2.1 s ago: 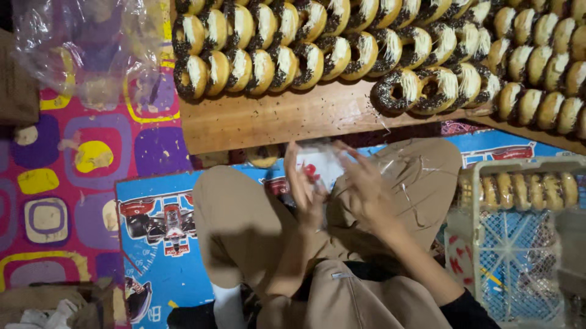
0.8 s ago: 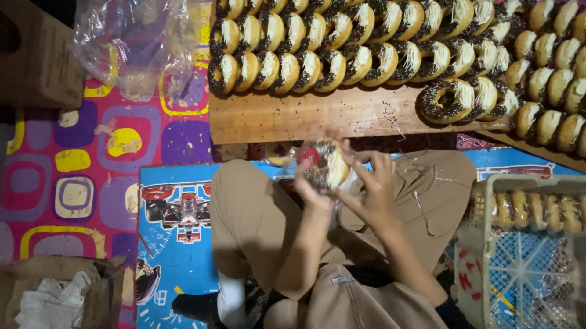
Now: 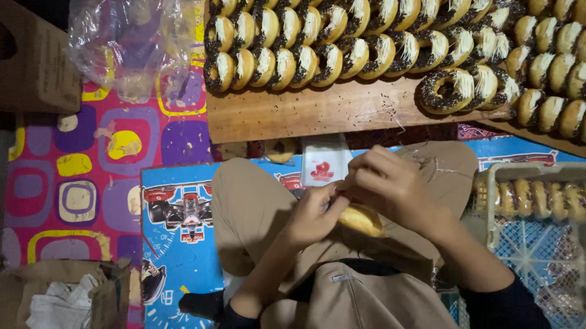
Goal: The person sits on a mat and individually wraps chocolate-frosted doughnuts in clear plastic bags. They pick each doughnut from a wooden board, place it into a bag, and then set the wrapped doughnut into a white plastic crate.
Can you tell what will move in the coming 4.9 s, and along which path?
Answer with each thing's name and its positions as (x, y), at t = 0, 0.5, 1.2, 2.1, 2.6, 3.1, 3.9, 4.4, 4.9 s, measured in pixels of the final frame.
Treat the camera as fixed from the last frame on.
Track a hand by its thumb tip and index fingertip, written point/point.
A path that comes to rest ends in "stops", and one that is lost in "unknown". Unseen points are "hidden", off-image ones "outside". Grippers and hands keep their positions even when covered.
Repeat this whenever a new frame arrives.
chocolate-frosted doughnut: (359, 219) (310, 209) (302, 218) (265, 176) (283, 148) (277, 153) stops
chocolate-frosted doughnut: (446, 90) (446, 90) (446, 90) (446, 90) (446, 90) (446, 90) (433, 104) (344, 161) (328, 175)
clear plastic bag with red logo: (353, 210) (309, 205) (301, 221) (264, 179) (281, 149) hidden hidden hidden hidden
clear plastic bag with red logo: hidden hidden hidden (316, 177) (319, 167) (380, 160) (293, 143) (304, 154) (298, 160)
left hand: (344, 206)/(350, 196) (290, 209)/(300, 202) (271, 193)/(285, 196) (250, 186)/(246, 190) (270, 155)/(263, 143) (373, 199)/(383, 181) (267, 134)/(280, 124) (291, 158)/(288, 132) (303, 180)/(275, 124)
right hand: (345, 193)/(346, 176) (394, 166)/(395, 161) (307, 204)/(309, 177) (325, 173)/(329, 169) (319, 161)/(322, 157) (363, 182)/(369, 156) (422, 121)/(449, 89) (337, 175)/(360, 149) (336, 203)/(353, 158)

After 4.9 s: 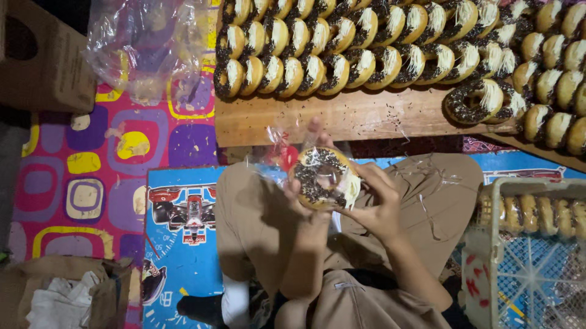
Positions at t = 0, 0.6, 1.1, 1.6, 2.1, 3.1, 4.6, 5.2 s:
chocolate-frosted doughnut: (324, 178) (296, 167) (354, 229) (321, 204) (289, 180) (262, 217) (282, 154) (282, 154)
clear plastic bag with red logo: (295, 163) (288, 168) (345, 227) (314, 199) (288, 174) (262, 214) (287, 152) (287, 152)
clear plastic bag with red logo: hidden hidden hidden hidden hidden (324, 176) (331, 177) (315, 155)
left hand: (298, 181)/(274, 127) (300, 179)/(308, 137) (346, 212)/(349, 211) (334, 225)/(344, 218) (278, 200)/(269, 178) (250, 235)/(248, 237) (345, 183)/(348, 180) (303, 144)/(308, 139)
right hand: (332, 206)/(350, 162) (328, 199)/(342, 161) (345, 201)/(344, 185) (358, 230)/(348, 214) (331, 219)/(336, 167) (287, 214)/(289, 218) (347, 201)/(345, 195) (418, 161)/(431, 114)

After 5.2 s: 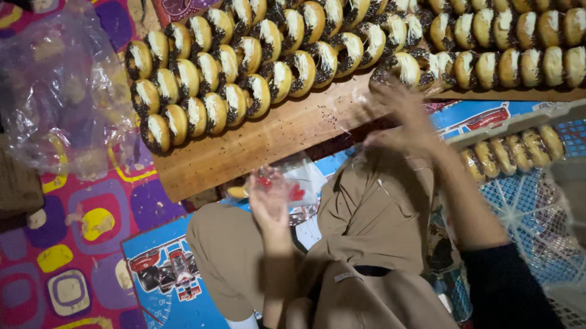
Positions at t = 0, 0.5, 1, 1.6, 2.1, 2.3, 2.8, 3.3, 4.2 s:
chocolate-frosted doughnut: (396, 75) (319, 180) (291, 189) (291, 202) (267, 203) (266, 198) (324, 244) (314, 267) (242, 258)
clear plastic bag with red logo: (267, 183) (264, 173) (257, 187) (252, 190) (254, 199) (259, 196) (314, 238) (314, 261) (237, 258)
left hand: (254, 175)/(258, 168) (247, 177)/(258, 162) (241, 188)/(242, 169) (232, 192)/(234, 175) (232, 199)/(227, 172) (249, 200)/(250, 166) (306, 218)/(304, 207) (300, 264)/(301, 259) (237, 253)/(242, 248)
right hand: (367, 155)/(363, 106) (318, 201)/(346, 138) (287, 208)/(310, 150) (293, 217)/(313, 159) (276, 227)/(285, 168) (288, 222)/(293, 172) (297, 222)/(289, 210) (340, 202)/(336, 197) (334, 176)/(328, 152)

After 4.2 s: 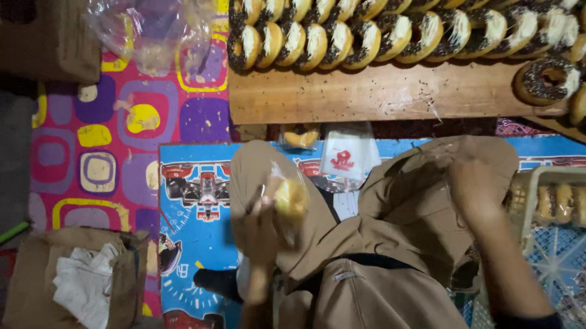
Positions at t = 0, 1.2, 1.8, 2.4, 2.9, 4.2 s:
chocolate-frosted doughnut: hidden hidden hidden (318, 201) (548, 202) hidden
chocolate-frosted doughnut: (300, 136) (300, 136) (309, 173) (319, 216) (540, 210) hidden
chocolate-frosted doughnut: (289, 199) (291, 173) (311, 149) (322, 234) (516, 215) hidden
wrapped doughnut: hidden hidden hidden (316, 184) (568, 197) hidden
clear plastic bag with red logo: (286, 197) (290, 174) (311, 149) (322, 234) (516, 215) hidden
left hand: (285, 193)/(288, 190) (274, 181)/(274, 187) (309, 144)/(296, 139) (325, 233)/(314, 192) (339, 232)/(330, 193) (183, 201)/(159, 194)
right hand: (413, 155)/(419, 128) (308, 177)/(316, 182) (310, 154)/(308, 154) (323, 244)/(319, 199) (503, 223)/(549, 199) (347, 151)/(354, 148)

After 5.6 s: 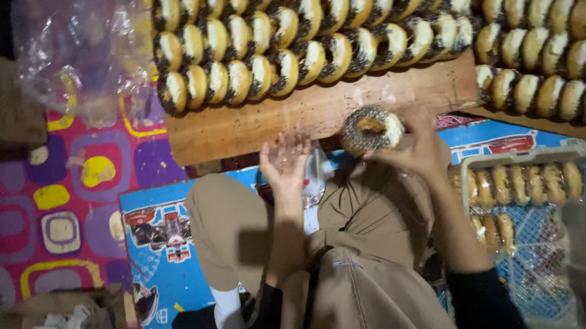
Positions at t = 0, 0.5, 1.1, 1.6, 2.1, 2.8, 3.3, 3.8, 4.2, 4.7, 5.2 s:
chocolate-frosted doughnut: (372, 132) (273, 176) (315, 234) (278, 238) (239, 234) (236, 207) (247, 192) (258, 179) (265, 169) stops
chocolate-frosted doughnut: (172, 92) (172, 92) (172, 92) (172, 92) (172, 92) (172, 92) (172, 92) (172, 92) (171, 101) (203, 190) (247, 190)
clear plastic bag with red logo: (288, 154) (270, 162) (312, 224) (282, 229) (245, 237) (240, 208) (250, 193) (259, 179) (265, 169) stops
clear plastic bag with red logo: hidden hidden hidden hidden hidden (307, 175) (304, 178) (268, 174) (144, 205) (206, 188) (245, 191)
left hand: (264, 143)/(278, 136) (267, 160)/(273, 140) (315, 199)/(311, 192) (278, 221)/(280, 208) (231, 227)/(226, 214) (227, 219)/(224, 227) (278, 173)/(263, 164) (284, 191)/(273, 177) (125, 211)/(135, 198) (182, 199)/(181, 161) (241, 201)/(238, 175)
right hand: (371, 156)/(397, 117) (294, 191)/(299, 150) (309, 200)/(301, 183) (354, 177)/(354, 168) (268, 228)/(263, 185) (280, 195)/(281, 199) (317, 172)/(318, 170) (267, 188)/(262, 153) (194, 114)/(170, 72) (216, 214)/(216, 158) (259, 189)/(247, 149)

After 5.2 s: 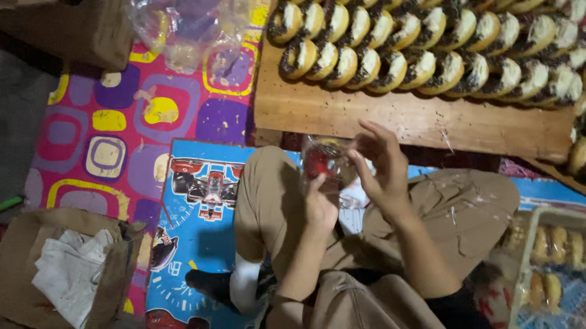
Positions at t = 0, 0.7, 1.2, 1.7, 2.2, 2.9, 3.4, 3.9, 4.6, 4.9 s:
chocolate-frosted doughnut: (328, 161) (401, 170) (373, 193) (294, 174) (317, 156) (317, 156) (317, 156) hidden hidden hidden
chocolate-frosted doughnut: (298, 59) (298, 59) (298, 59) (298, 59) (298, 59) (298, 59) (298, 105) (329, 153) (376, 172) (372, 170)
clear plastic bag with red logo: (322, 163) (398, 177) (374, 194) (295, 175) (317, 156) (317, 156) (317, 156) hidden hidden hidden
clear plastic bag with red logo: hidden hidden hidden (357, 169) (345, 184) (291, 146) (245, 144) (294, 145) (320, 152) (322, 148)
left hand: (308, 172)/(307, 148) (377, 207)/(386, 193) (365, 217)/(367, 211) (276, 182)/(274, 184) (299, 158)/(294, 149) (275, 143)/(286, 124) (218, 138)/(229, 123) (290, 140)/(285, 107) (298, 148)/(313, 111) (318, 174)/(299, 115)
right hand: (344, 162)/(351, 121) (417, 189)/(411, 172) (423, 194)/(417, 172) (317, 180)/(320, 190) (354, 173)/(361, 171) (304, 200)/(292, 157) (297, 118)/(319, 69) (329, 180)/(370, 126) (372, 195)/(426, 147) (362, 195)/(414, 162)

